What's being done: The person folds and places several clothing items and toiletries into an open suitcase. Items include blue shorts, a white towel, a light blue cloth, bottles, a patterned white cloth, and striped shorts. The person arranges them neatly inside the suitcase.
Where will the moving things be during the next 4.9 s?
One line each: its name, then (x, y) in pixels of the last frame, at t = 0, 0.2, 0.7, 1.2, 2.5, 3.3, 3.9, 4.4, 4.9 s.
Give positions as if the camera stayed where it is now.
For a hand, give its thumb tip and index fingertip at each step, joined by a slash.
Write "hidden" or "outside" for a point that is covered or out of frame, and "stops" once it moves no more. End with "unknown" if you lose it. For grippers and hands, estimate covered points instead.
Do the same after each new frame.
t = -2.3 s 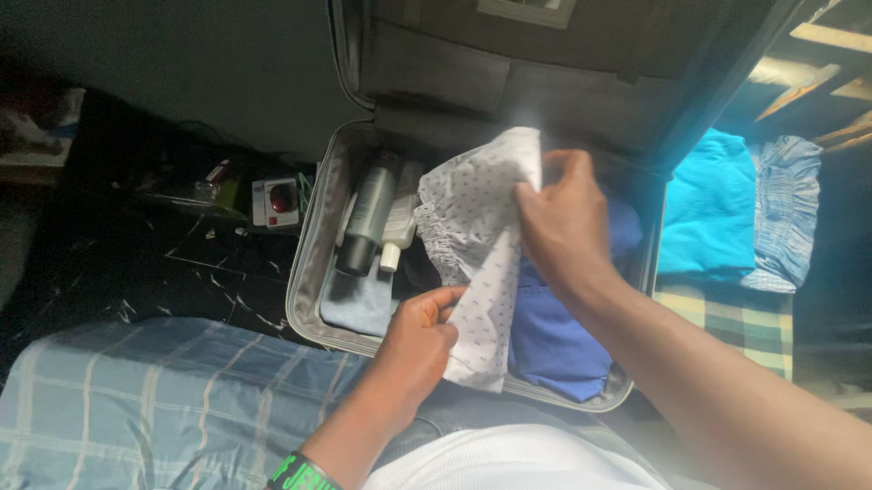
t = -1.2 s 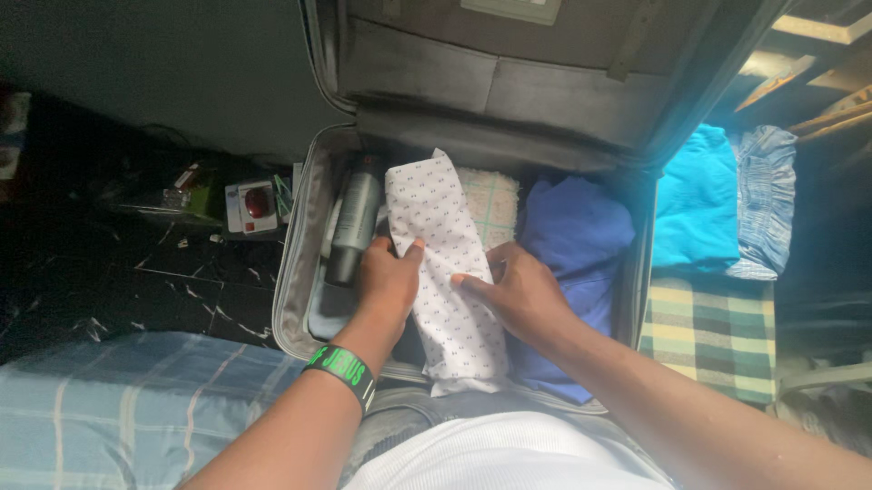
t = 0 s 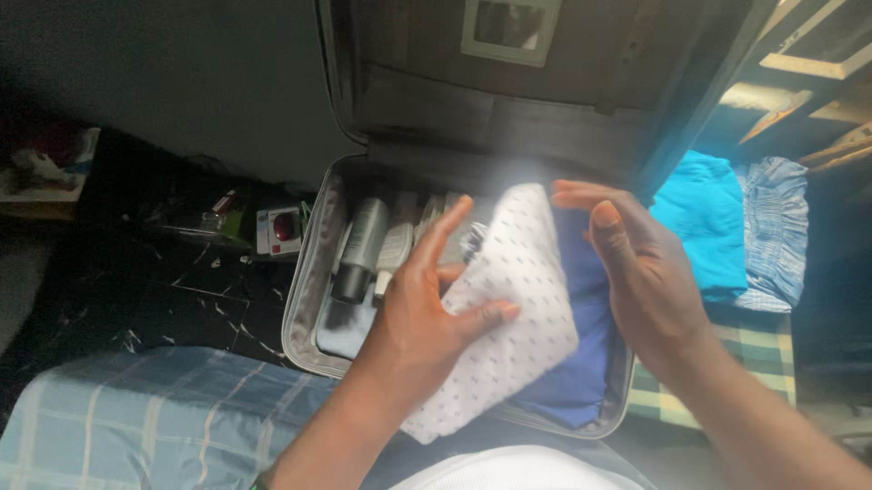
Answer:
white patterned cloth: (515, 306) (532, 352) (503, 339) (503, 265) (392, 302) (388, 295) (360, 282) (369, 294) (410, 313)
left hand: (515, 308)/(464, 202) (532, 312)/(488, 216) (496, 270)/(453, 232) (494, 276)/(469, 242) (358, 307)/(349, 269) (389, 319)/(408, 272) (391, 342)/(422, 283) (399, 341)/(428, 285) (505, 356)/(516, 341)
right hand: (594, 212)/(562, 209) (597, 231)/(520, 263) (515, 352)/(517, 284) (516, 274)/(516, 247) (409, 321)/(414, 306) (400, 349)/(407, 353) (438, 376)/(440, 381) (478, 380)/(472, 378) (631, 337)/(608, 343)

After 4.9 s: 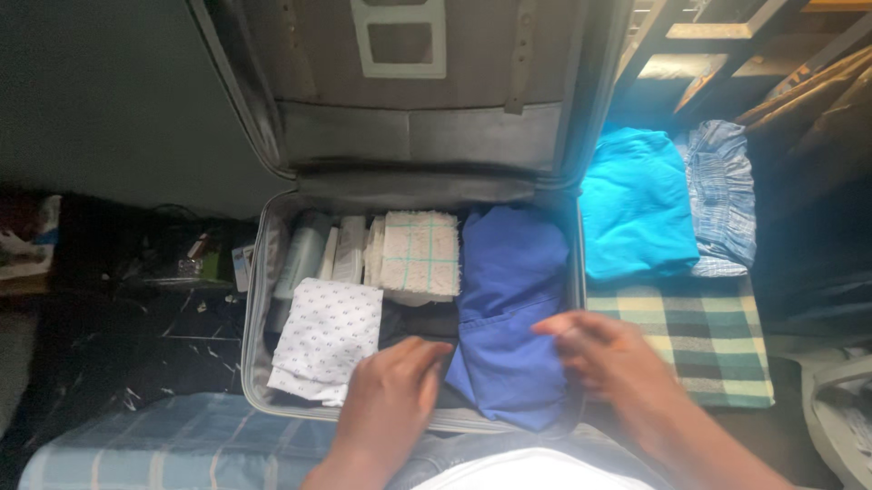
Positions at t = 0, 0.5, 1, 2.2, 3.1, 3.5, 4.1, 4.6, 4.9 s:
light blue striped shorts: (721, 197) (721, 197) (717, 188) (814, 237) outside (713, 270) (668, 310) (659, 294) (659, 294)
left hand: (433, 366)/(444, 349) (545, 358)/(547, 340) (549, 371)/(546, 353) (598, 332)/(594, 308) outside (660, 349)/(681, 341) (648, 367)/(654, 344) (644, 369)/(653, 349) (616, 377)/(634, 344)
right hand: (555, 327)/(540, 335) (727, 246)/(741, 232) (696, 244)/(735, 215) (822, 241)/(833, 222) outside (779, 371)/(766, 342) (736, 396)/(730, 376) (704, 347)/(716, 331) (682, 387)/(699, 338)

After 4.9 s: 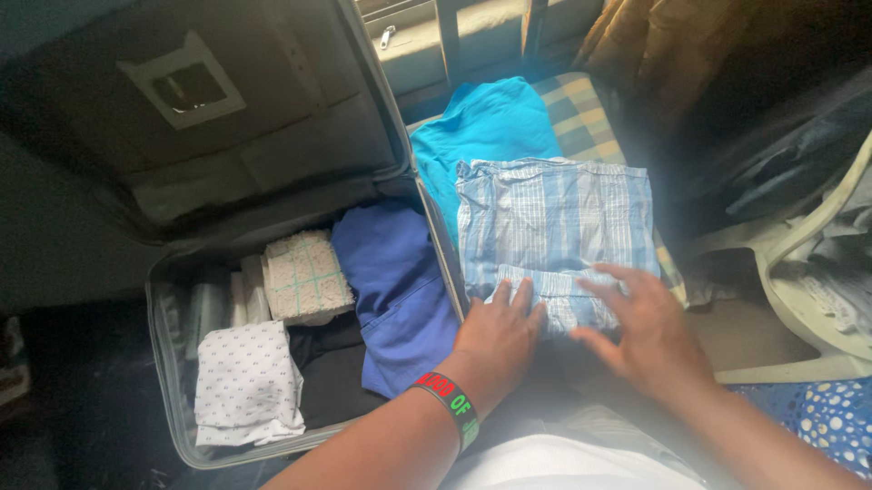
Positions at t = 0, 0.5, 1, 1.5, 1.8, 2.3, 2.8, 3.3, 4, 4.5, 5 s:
light blue striped shorts: (556, 245) (563, 243) (560, 240) (578, 250) (569, 240) (577, 238) (576, 234) (575, 236) (577, 261) (600, 275) (591, 274)
left hand: (523, 340)/(537, 301) (528, 336)/(535, 296) (531, 324)/(548, 281) (522, 262)/(521, 248) (504, 235)/(498, 232) (521, 254)/(525, 230) (543, 299)/(556, 261) (536, 295)/(546, 255) (541, 302)/(546, 280) (552, 270)/(529, 249) (538, 267)/(541, 227)
right hand: (583, 332)/(588, 280) (601, 352)/(574, 294) (613, 322)/(587, 286) (636, 262)/(635, 251) (640, 247)/(650, 240) (637, 264)/(653, 237) (596, 309)/(580, 260) (603, 298)/(585, 258) (605, 312)/(589, 263) (630, 278)/(641, 247) (622, 268)/(639, 255)

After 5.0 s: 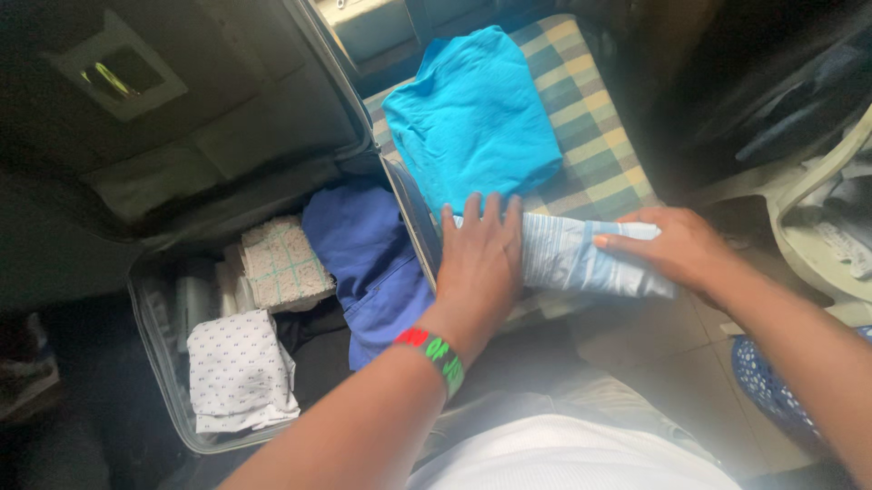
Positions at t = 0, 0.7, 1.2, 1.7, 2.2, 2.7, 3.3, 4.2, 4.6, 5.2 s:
light blue striped shorts: (565, 253) (542, 252) (436, 302) (267, 299) (316, 294) (308, 305) (333, 298) (327, 304) (353, 312) (360, 297)
left hand: (506, 250)/(509, 206) (497, 202)/(532, 220) (412, 287)/(440, 264) (293, 344)/(301, 299) (334, 336)/(337, 294) (360, 345)/(368, 311) (363, 347)/(374, 317) (371, 337)/(377, 305) (386, 333)/(385, 306) (396, 372)/(371, 340)
right hand: (601, 245)/(622, 230) (595, 289)/(582, 261) (474, 238)/(468, 245) (269, 247)/(288, 230) (319, 225)/(349, 218) (308, 275)/(295, 218) (276, 257)/(286, 223) (297, 288)/(287, 231) (307, 278)/(310, 214) (342, 297)/(346, 275)

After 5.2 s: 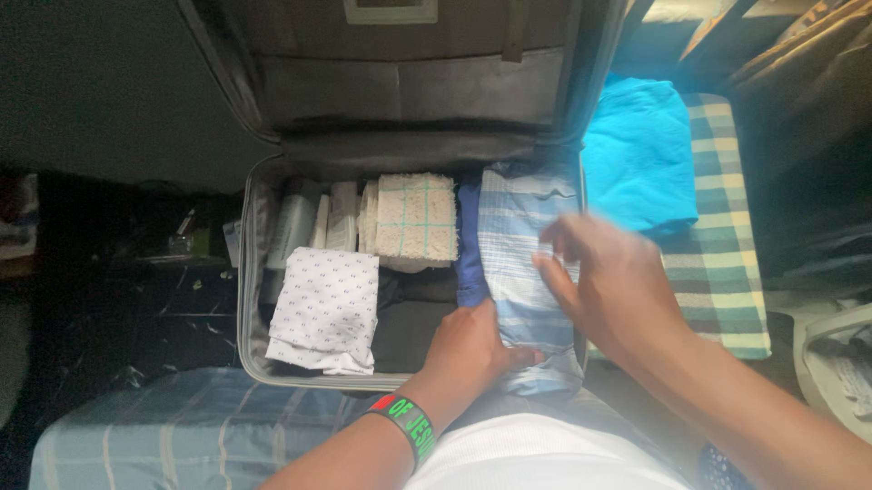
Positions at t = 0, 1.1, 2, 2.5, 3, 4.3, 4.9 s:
light blue striped shorts: (527, 276) (541, 273) (551, 281) (538, 276) stops
turquoise garment: (638, 154) (638, 154) (638, 154) (638, 154) (644, 154) (785, 377) (805, 395)
left hand: (541, 362)/(499, 323) (537, 274)/(547, 198) (563, 263)/(557, 194) (516, 330)/(516, 314) (522, 319)/(521, 306) (712, 296)/(721, 297) (688, 310)/(685, 304)
right hand: (541, 272)/(548, 251) (542, 398)/(543, 393) (517, 385)/(528, 374) (662, 259)/(654, 264) (649, 190)/(651, 193) (793, 311)/(735, 328) (858, 323)/(808, 309)

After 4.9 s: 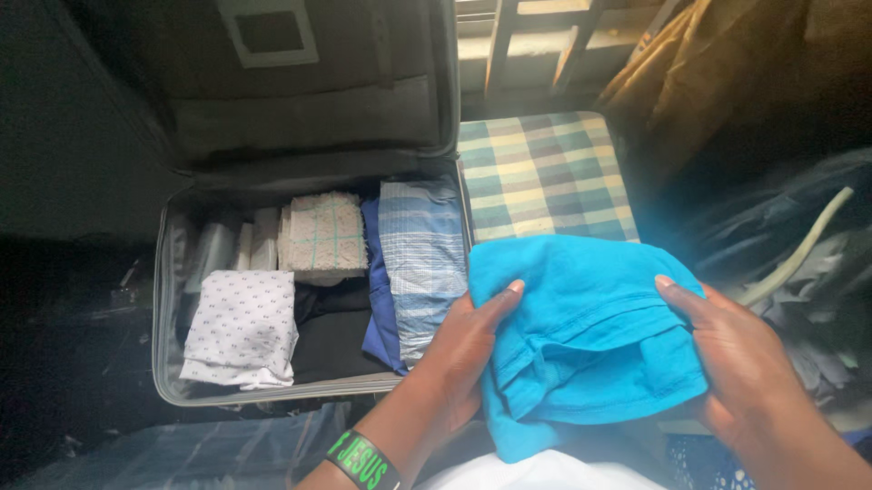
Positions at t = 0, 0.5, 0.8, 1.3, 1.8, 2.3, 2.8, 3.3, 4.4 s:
turquoise garment: (586, 333) (703, 266) (733, 202) (660, 265) (710, 243) (684, 297) (722, 284) (701, 234) (740, 240)
left hand: (523, 283)/(537, 283) (564, 237)/(567, 237) (591, 182)/(567, 177) (556, 329)/(521, 316) (640, 243)/(589, 251) (601, 269)/(606, 250) (711, 241)/(647, 241) (559, 166)/(546, 181) (547, 140)/(545, 154)
right hand: (665, 283)/(642, 281) (736, 222)/(697, 229) (803, 164)/(750, 165) (708, 293)/(691, 288) (693, 318)/(662, 290) (676, 264)/(664, 266) (668, 244)/(666, 201) (740, 254)/(735, 203) (847, 246)/(814, 252)

